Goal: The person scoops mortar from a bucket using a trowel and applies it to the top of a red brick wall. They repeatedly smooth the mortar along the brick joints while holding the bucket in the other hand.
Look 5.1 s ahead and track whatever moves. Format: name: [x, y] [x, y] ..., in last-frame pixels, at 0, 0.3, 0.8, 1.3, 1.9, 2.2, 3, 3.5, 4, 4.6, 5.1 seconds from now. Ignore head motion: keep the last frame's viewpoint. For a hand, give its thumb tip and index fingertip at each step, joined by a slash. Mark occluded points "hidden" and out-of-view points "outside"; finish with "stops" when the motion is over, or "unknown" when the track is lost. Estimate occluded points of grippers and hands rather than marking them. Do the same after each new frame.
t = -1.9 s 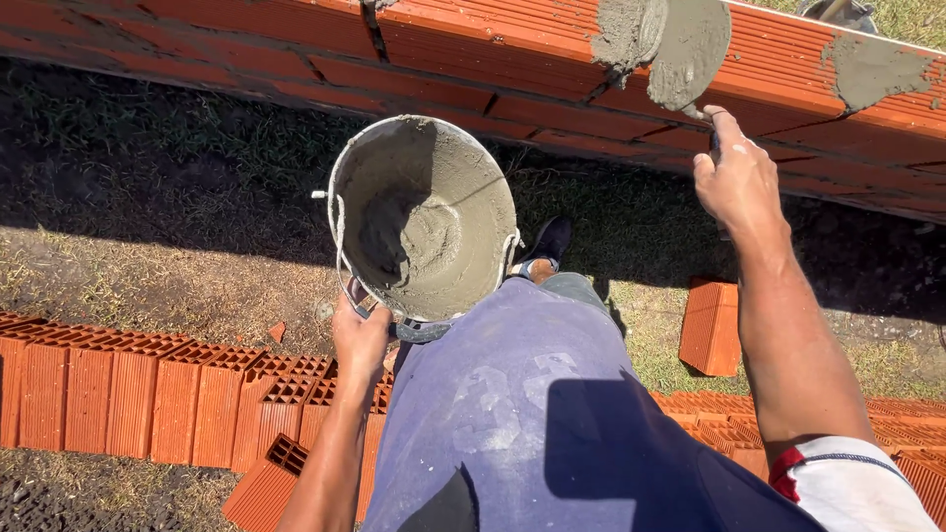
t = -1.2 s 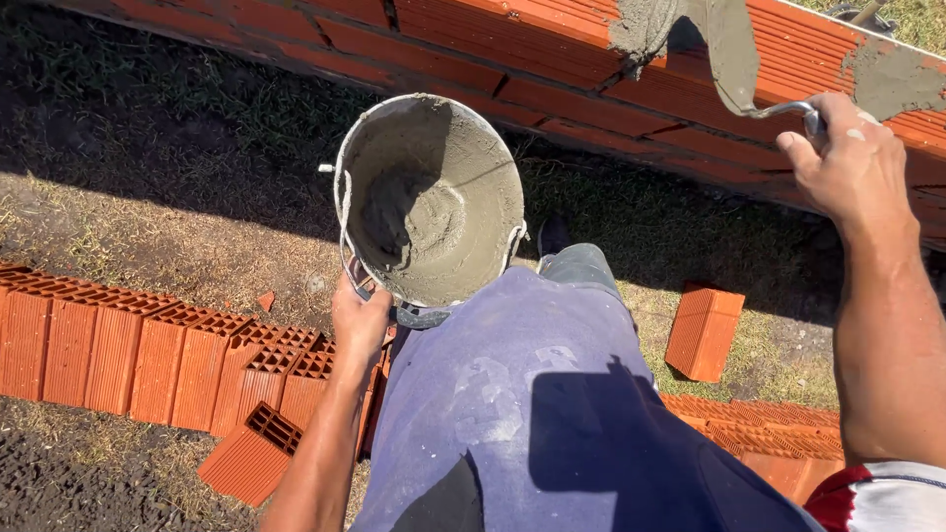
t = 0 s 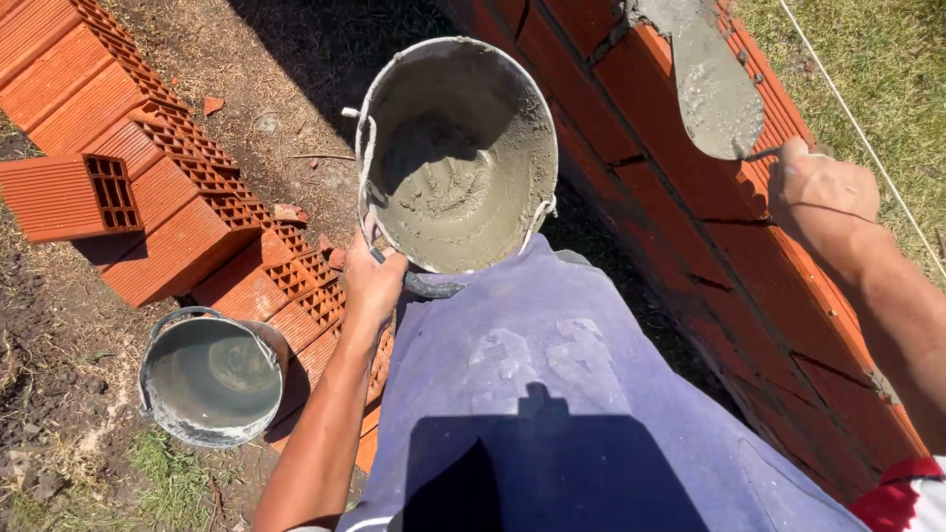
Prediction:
gray mortar bucket: [458, 158] [441, 159] [411, 181] [402, 172] [435, 157] [429, 136] [325, 130] [296, 112] [231, 47] outside outside
metal trowel with wooden handle: [718, 103] [751, 132] [631, 100] [619, 145] [686, 208] [656, 263] [429, 134] [384, 185] [351, 69] outside outside
left hand: [390, 256]/[376, 210] [391, 263]/[367, 221] [357, 294]/[328, 242] [360, 289]/[320, 240] [375, 260]/[367, 213] [356, 241]/[356, 207] [251, 198]/[254, 146] [219, 211]/[218, 145] [160, 122]/[159, 62] outside outside
right hand: [783, 160]/[797, 167] [740, 224]/[743, 242] [623, 158]/[621, 188] [620, 188]/[626, 210] [665, 261]/[673, 281] [640, 317]/[622, 331] [442, 201]/[463, 217] [407, 238]/[429, 249] [361, 134]/[388, 153] outside outside

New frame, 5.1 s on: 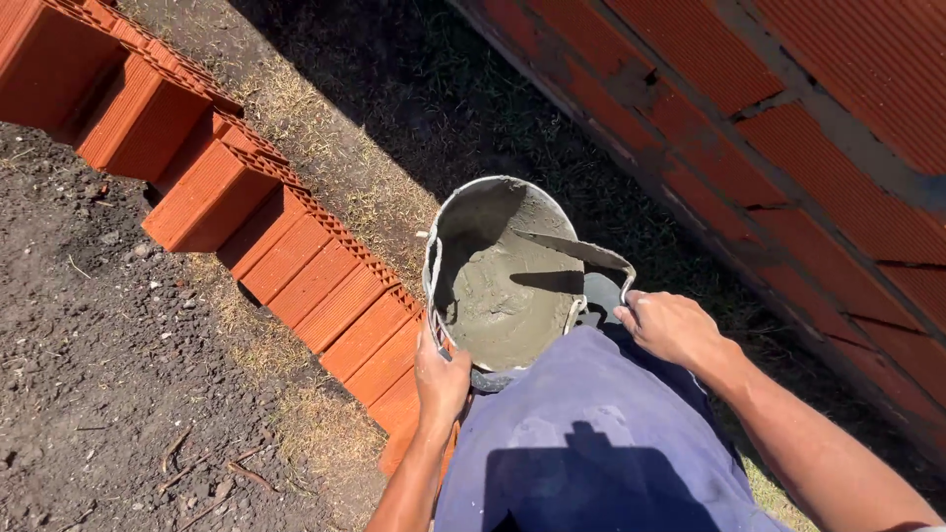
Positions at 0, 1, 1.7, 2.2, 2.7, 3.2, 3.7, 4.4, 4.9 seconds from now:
gray mortar bucket: [504, 275] [357, 56] [344, 75] outside outside outside outside outside outside
metal trowel with wooden handle: [585, 254] [424, 152] [345, 152] [434, 68] [381, 183] [545, 111] outside outside [646, 24]
left hand: [456, 348]/[429, 297] [266, 106]/[263, 97] [238, 127]/[235, 121] outside outside outside outside outside outside
right hand: [618, 300]/[635, 312] [420, 200]/[435, 225] [364, 181]/[361, 209] [377, 123]/[353, 140] [368, 121]/[350, 114] [467, 124]/[463, 147] [602, 60]/[617, 90] outside/[690, 18] [611, 102]/[629, 119]

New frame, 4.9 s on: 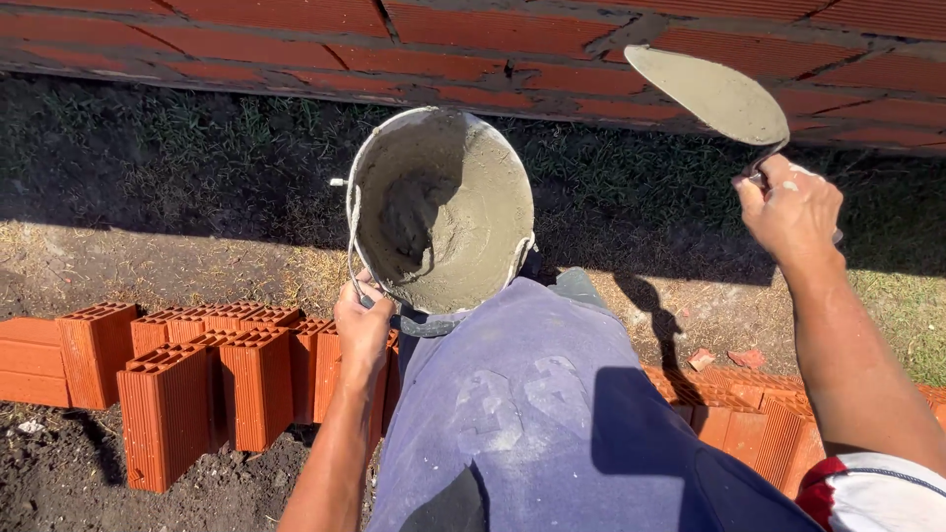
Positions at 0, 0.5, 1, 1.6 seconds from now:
gray mortar bucket: [440, 213] [445, 247] [461, 234] [457, 233]
metal trowel with wooden handle: [724, 103] [631, 94] [679, 74] [685, 82]
left hand: [386, 306]/[381, 285] [404, 349]/[399, 350] [414, 332]/[404, 311] [401, 325]/[399, 302]
right hand: [741, 179]/[764, 181] [667, 153]/[677, 161] [715, 133]/[725, 132] [721, 138]/[741, 153]

